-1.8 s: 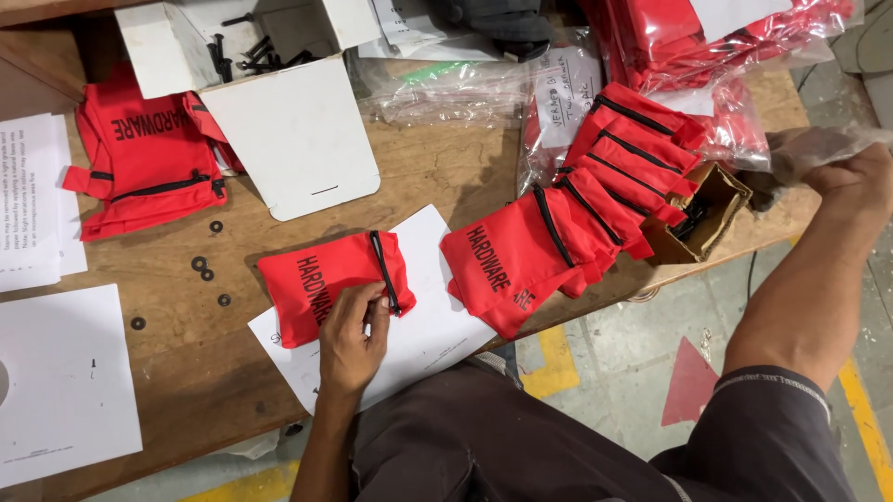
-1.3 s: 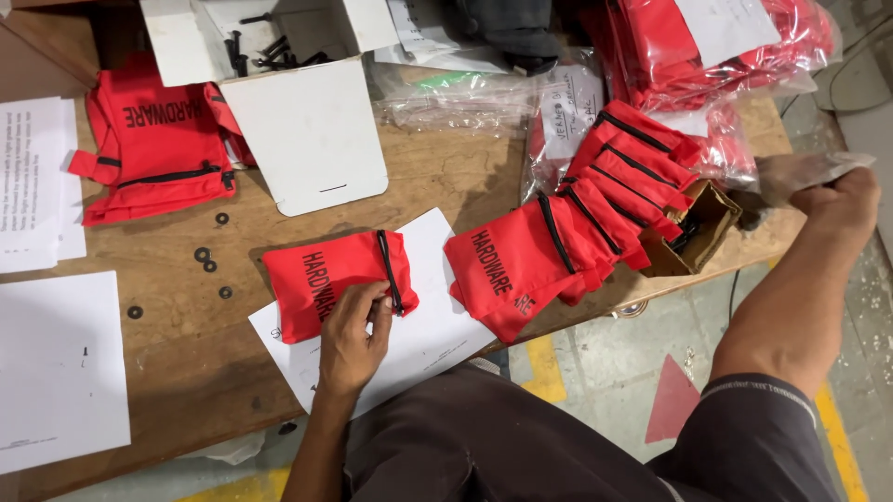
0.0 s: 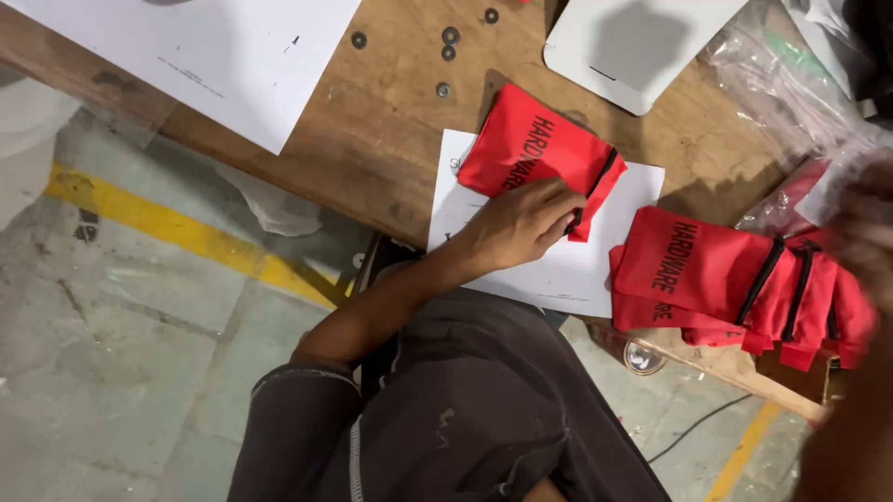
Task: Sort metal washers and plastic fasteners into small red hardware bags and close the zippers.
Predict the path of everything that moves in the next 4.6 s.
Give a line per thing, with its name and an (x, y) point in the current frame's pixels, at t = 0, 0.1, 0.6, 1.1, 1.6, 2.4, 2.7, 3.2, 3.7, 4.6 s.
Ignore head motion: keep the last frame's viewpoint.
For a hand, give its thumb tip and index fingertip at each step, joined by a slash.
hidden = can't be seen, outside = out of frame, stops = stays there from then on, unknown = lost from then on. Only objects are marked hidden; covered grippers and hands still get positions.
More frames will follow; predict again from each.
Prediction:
handful of dark metal washers: hidden (717, 132) (435, 21) (406, 26) stops
left hand: (567, 222)/(579, 206) (568, 217)/(580, 200) (573, 212)/(590, 195) (576, 207)/(591, 186) (565, 212)/(576, 195) (379, 172)/(385, 147) (348, 164)/(353, 123) (322, 154)/(346, 113) (304, 156)/(346, 113) (298, 160)/(336, 113)

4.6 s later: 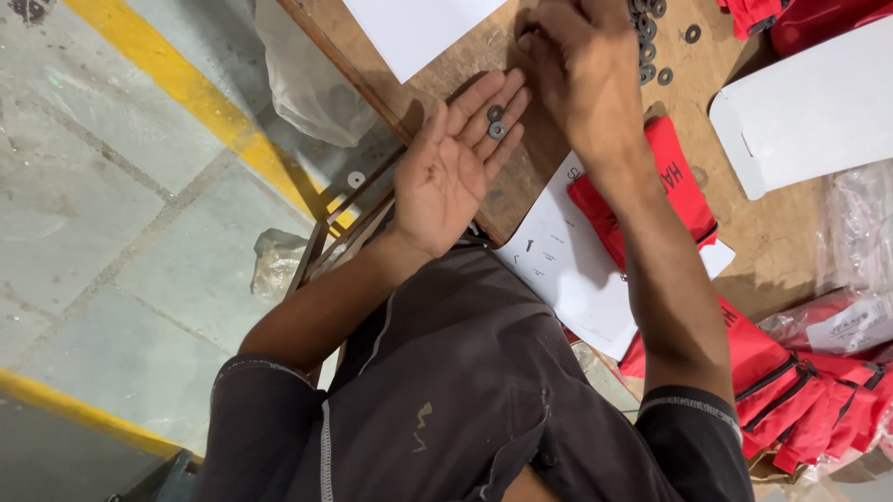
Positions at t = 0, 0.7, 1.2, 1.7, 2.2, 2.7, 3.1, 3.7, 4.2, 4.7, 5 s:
dark metal washer: (495, 113) (499, 107) (501, 107) (502, 107) (501, 105) (510, 106) (510, 106) (530, 107) stops
dark metal washer: (497, 130) (499, 125) (488, 129) (477, 133) (476, 129) (484, 130) (482, 130) (503, 128) stops
dark metal washer: hidden hidden hidden (497, 129) (498, 134) (505, 137) (505, 136) (522, 137) stops
left hand: (436, 101)/(504, 72) (435, 97)/(504, 75) (420, 92)/(506, 80) (415, 94)/(501, 74) (413, 91)/(502, 71) (416, 90)/(508, 71) (414, 89)/(510, 72) (437, 81)/(535, 71) stops
right hand: (539, 30)/(536, 16) (578, 20)/(573, 19) (495, 147)/(485, 122) (501, 150)/(504, 127) (568, 110)/(568, 95) (590, 44)/(599, 30) (604, 31)/(606, 33) (574, 79)/(574, 84) (621, 61)/(616, 56) (606, 33)/(611, 9) (602, 24)/(606, 19)

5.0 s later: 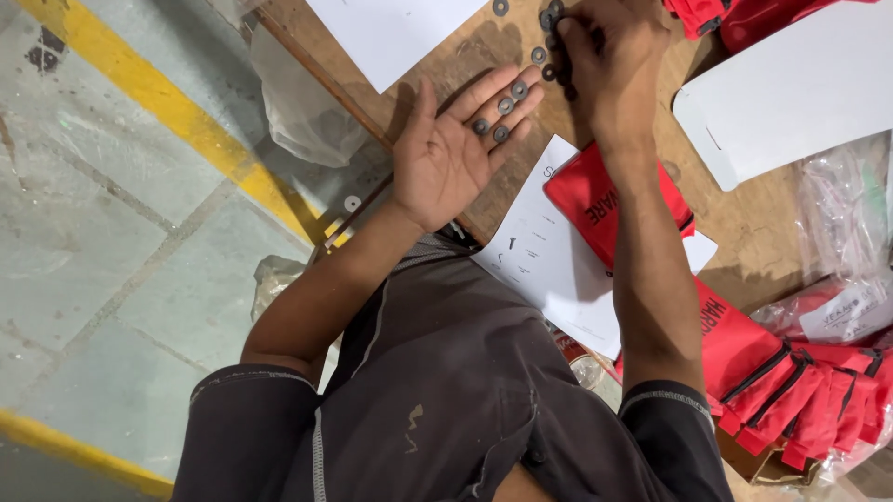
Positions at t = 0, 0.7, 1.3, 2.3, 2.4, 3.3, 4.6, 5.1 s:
right hand: (570, 25)/(573, 20) (535, 51)/(535, 40) (559, 32)/(562, 13) (546, 96)/(544, 76) (565, 91)/(564, 68) (600, 19)/(595, 5) (501, 134)/(484, 103) (585, 49)/(584, 37)

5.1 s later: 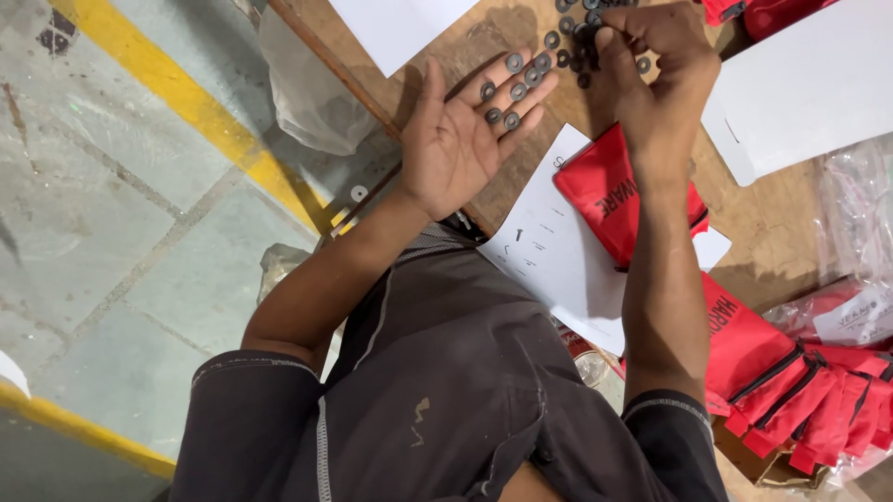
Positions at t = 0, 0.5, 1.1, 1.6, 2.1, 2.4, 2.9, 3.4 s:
right hand: (608, 37)/(608, 24) (589, 9)/outside (530, 114)/(532, 89) (571, 112)/(566, 88) (552, 158)/(533, 123) (600, 110)/(601, 76) (605, 14)/(604, 11) outside

